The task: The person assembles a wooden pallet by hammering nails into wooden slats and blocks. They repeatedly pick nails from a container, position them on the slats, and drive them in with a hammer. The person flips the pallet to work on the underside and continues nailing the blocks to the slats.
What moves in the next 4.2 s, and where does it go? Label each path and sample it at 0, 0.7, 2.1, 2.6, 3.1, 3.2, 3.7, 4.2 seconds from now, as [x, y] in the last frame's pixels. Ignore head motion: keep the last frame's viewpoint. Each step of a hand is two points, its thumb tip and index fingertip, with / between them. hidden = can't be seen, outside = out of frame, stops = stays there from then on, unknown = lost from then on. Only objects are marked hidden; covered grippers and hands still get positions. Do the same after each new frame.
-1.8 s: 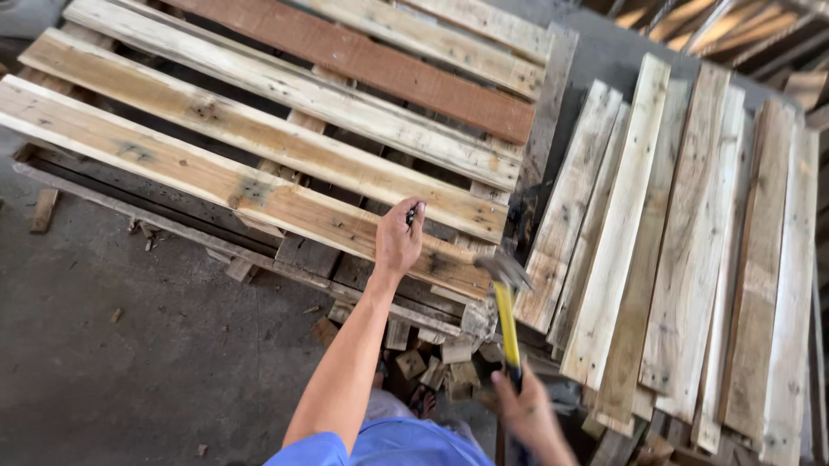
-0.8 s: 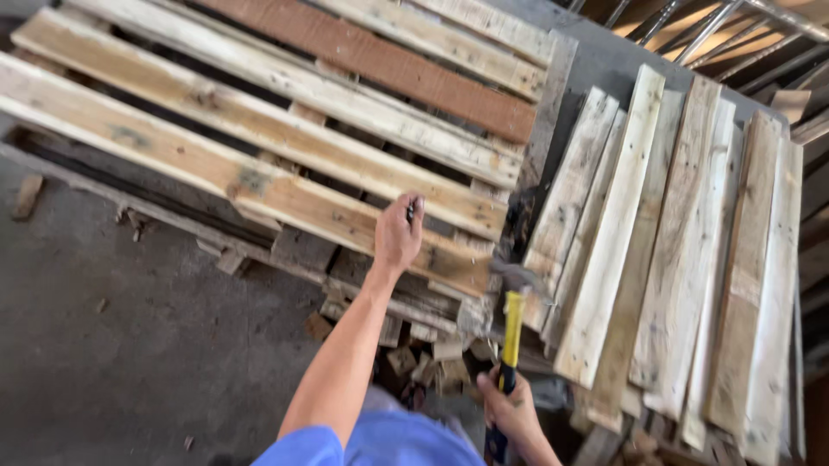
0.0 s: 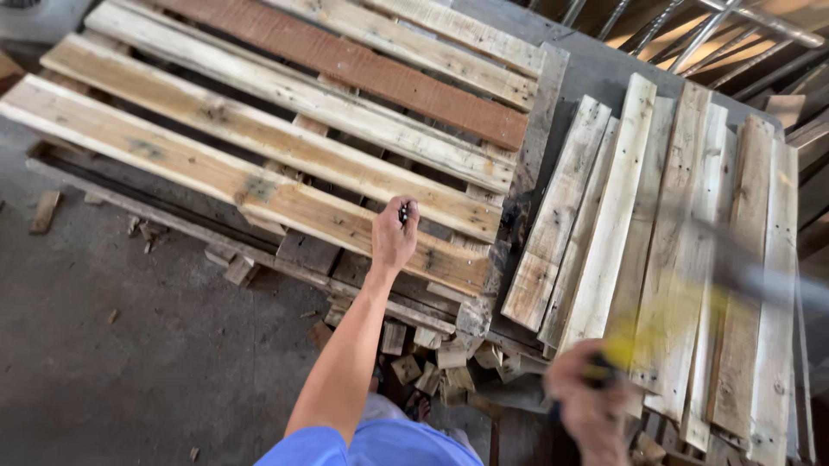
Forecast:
claw hammer with yellow and black handle: [661, 324] [493, 337] [528, 309] [656, 308] [762, 392] [739, 366] [718, 374] [694, 359]
handful of dark nails: [404, 214] [416, 236] [446, 251] [435, 248] [390, 219] stops
left hand: [415, 202]/[414, 201] [414, 210]/[426, 216] [454, 259]/[452, 250] [452, 255]/[452, 247] [402, 207]/[408, 216] [400, 207]/[407, 216] [399, 210]/[405, 223] [399, 212]/[403, 226]
right hand: [566, 373]/[569, 363] [468, 373]/[476, 378] [515, 360]/[518, 356] [584, 359]/[582, 347] [690, 369]/[671, 354] [596, 351]/[589, 349] [589, 355]/[584, 346] [571, 359]/[572, 352]

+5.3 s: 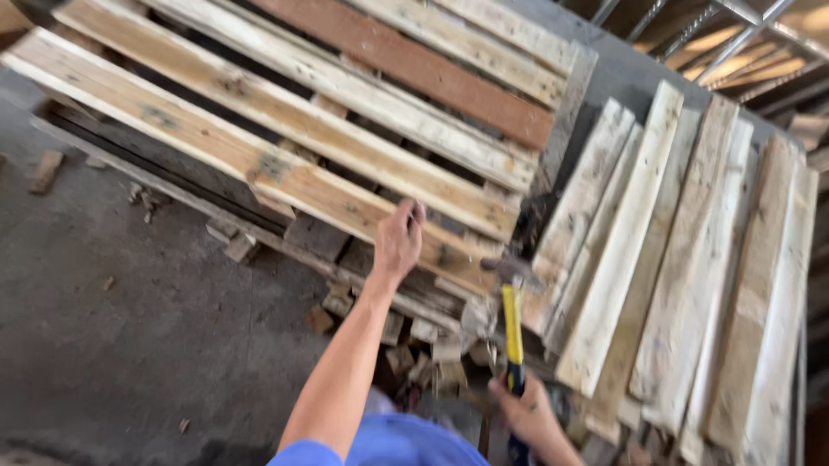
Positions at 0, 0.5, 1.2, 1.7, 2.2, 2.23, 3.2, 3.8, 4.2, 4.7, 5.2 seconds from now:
claw hammer with yellow and black handle: [513, 337] [506, 340] [502, 342] [490, 344] [577, 328] [592, 324] [506, 400] [548, 306] [551, 270] [579, 271] [579, 272]
handful of dark nails: [412, 219] [412, 216] [417, 223] [465, 216] [476, 224] [476, 224] [435, 215] [438, 223] [460, 227] [460, 219] [423, 175]
left hand: [418, 209]/[422, 213] [420, 207]/[415, 210] [430, 217]/[422, 208] [482, 223]/[478, 218] [486, 230]/[486, 224] [485, 231]/[486, 225] [453, 220]/[449, 215] [450, 225]/[453, 220] [463, 232]/[473, 224] [470, 217]/[475, 212] [430, 168]/[430, 165]
right hand: [509, 373]/[515, 367] [491, 383]/[500, 386] [479, 390]/[487, 396] [471, 382]/[473, 385] [546, 366]/[540, 347] [556, 363]/[552, 345] [486, 427]/[482, 420] [544, 351]/[542, 345] [550, 318]/[549, 319] [576, 314]/[570, 317] [581, 316]/[582, 316]

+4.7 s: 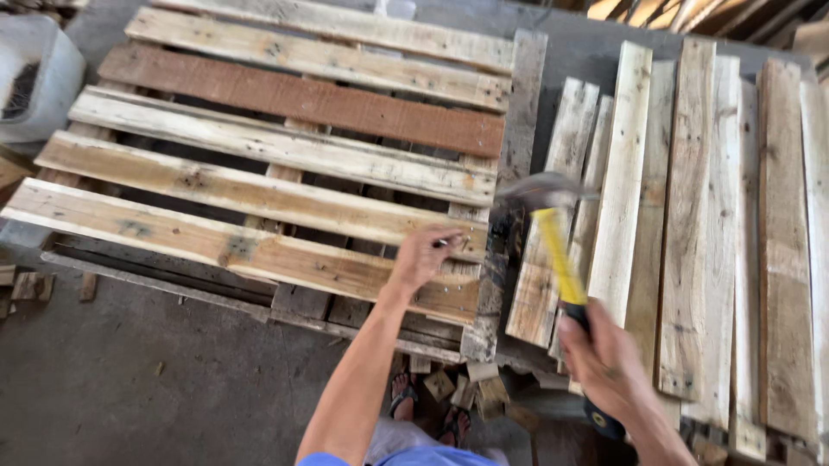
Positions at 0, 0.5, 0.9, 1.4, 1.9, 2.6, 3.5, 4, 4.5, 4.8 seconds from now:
claw hammer with yellow and black handle: [565, 272] [569, 271] [521, 300] [551, 293] [525, 303] [775, 401] [522, 340] [494, 339] [489, 333] [539, 288]
handful of dark nails: [442, 242] [395, 208] [396, 208] [401, 208] [403, 209] [409, 210] [404, 210] [424, 222] [461, 185] [469, 196]
left hand: [450, 237]/[456, 230] [399, 200]/[400, 197] [401, 198]/[400, 195] [403, 197]/[402, 195] [405, 202]/[404, 198] [412, 203]/[411, 201] [407, 199]/[408, 200] [428, 193]/[438, 191] [475, 183]/[474, 182] [477, 198]/[477, 193]
right hand: [569, 319]/[568, 321] [580, 318]/[583, 316] [533, 337]/[540, 332] [554, 330]/[562, 333] [534, 347]/[540, 355] [715, 342]/[703, 334] [506, 381]/[520, 387] [478, 370]/[488, 379] [476, 372]/[483, 376] [526, 331]/[521, 324]

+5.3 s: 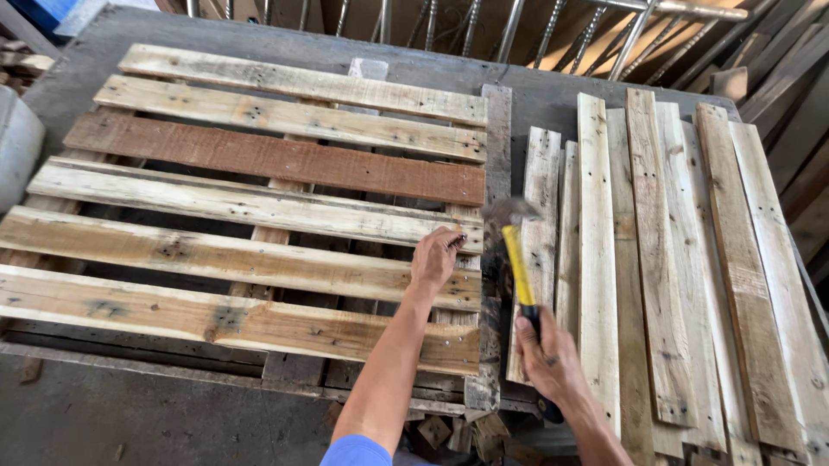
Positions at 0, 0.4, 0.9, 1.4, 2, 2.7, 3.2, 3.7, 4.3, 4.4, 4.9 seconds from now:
claw hammer with yellow and black handle: [521, 278] [507, 284] [506, 282] [552, 273] [519, 296] [622, 248] [594, 275] [548, 307] [521, 317] [521, 320] [511, 343]
handful of dark nails: [455, 241] [456, 240] [411, 221] [416, 223] [419, 227] [420, 224] [424, 219] [424, 220] [414, 220] [419, 216] [423, 205]
left hand: [457, 246]/[462, 237] [461, 241]/[463, 236] [409, 220]/[410, 211] [413, 224]/[415, 214] [416, 222]/[419, 211] [419, 223]/[418, 212] [422, 218]/[425, 210] [425, 217]/[424, 209] [409, 195]/[419, 199] [418, 191]/[428, 195] [421, 181]/[429, 187]
right hand: [523, 322]/[521, 329] [512, 318]/[516, 329] [524, 317]/[523, 319] [556, 325]/[563, 312] [524, 329]/[525, 343] [632, 321]/[610, 329] [592, 329]/[596, 333] [536, 356]/[547, 364] [512, 367]/[515, 362] [511, 371]/[514, 368] [495, 387]/[503, 392]

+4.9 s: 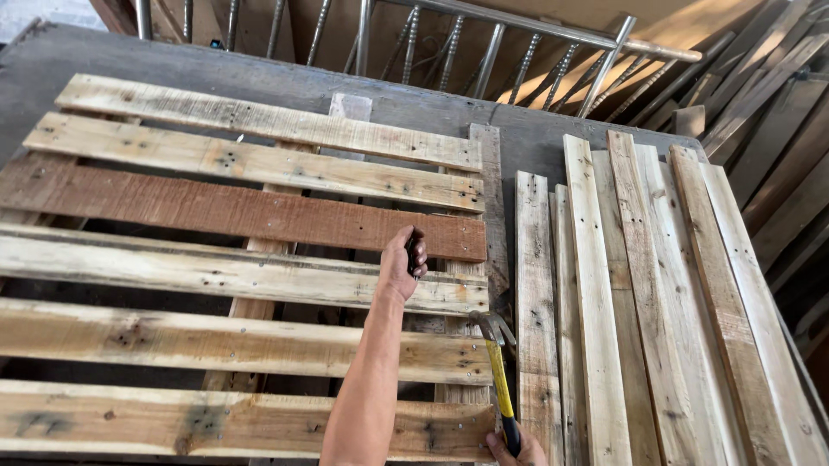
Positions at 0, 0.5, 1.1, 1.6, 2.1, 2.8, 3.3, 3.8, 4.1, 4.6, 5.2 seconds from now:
claw hammer with yellow and black handle: [501, 386] [483, 386] [476, 385] [509, 380] [541, 390] [451, 354] [457, 377] [463, 399] [491, 433] outside outside
wooden pallet with one reddish slat: [262, 272] [262, 272] [262, 272] [262, 272] [262, 272] [262, 272] [262, 272] [262, 272] [284, 276] [217, 302] [109, 243]
handful of dark nails: [413, 252] [400, 278] [393, 364] outside outside outside outside hidden hidden hidden hidden
left hand: [411, 226]/[420, 233] [408, 254]/[411, 252] [398, 335]/[410, 329] [375, 432]/[385, 461] outside outside outside [160, 433]/[169, 430] [209, 401]/[228, 386] [118, 414]/[161, 371] outside
right hand: [488, 435]/[496, 440] [463, 430]/[472, 425] [461, 435]/[465, 425] [492, 432]/[491, 434] [518, 433]/[522, 429] [439, 405]/[466, 398] unknown

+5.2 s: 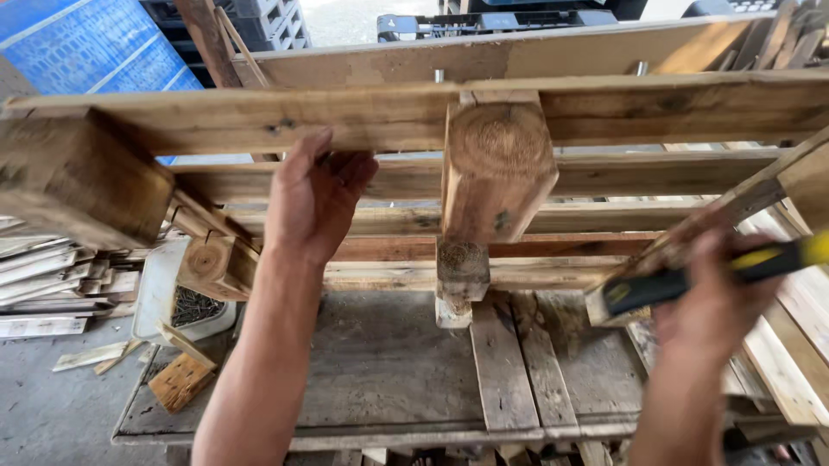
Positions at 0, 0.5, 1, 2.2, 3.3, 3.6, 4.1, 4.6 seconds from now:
claw hammer with yellow and black handle: [764, 261] [541, 252] [518, 229] [477, 257] [316, 237] [310, 166] [383, 212] [313, 241]
wooden pallet with one reddish slat: [460, 220] [448, 200] [436, 181] [416, 269] [356, 239] stops
left hand: [323, 128]/[341, 129] [353, 87]/[362, 103] [331, 161]/[294, 132] [292, 285]/[254, 275] [310, 291]/[267, 286] [311, 294]/[267, 288] [308, 297]/[264, 288] [308, 303]/[265, 291]
right hand: [697, 236]/[733, 238] [481, 270]/[498, 243] [459, 239]/[487, 215] [460, 291]/[469, 270] [324, 241]/[332, 236] [318, 204]/[324, 203] [357, 253]/[361, 245] [330, 253]/[331, 250]

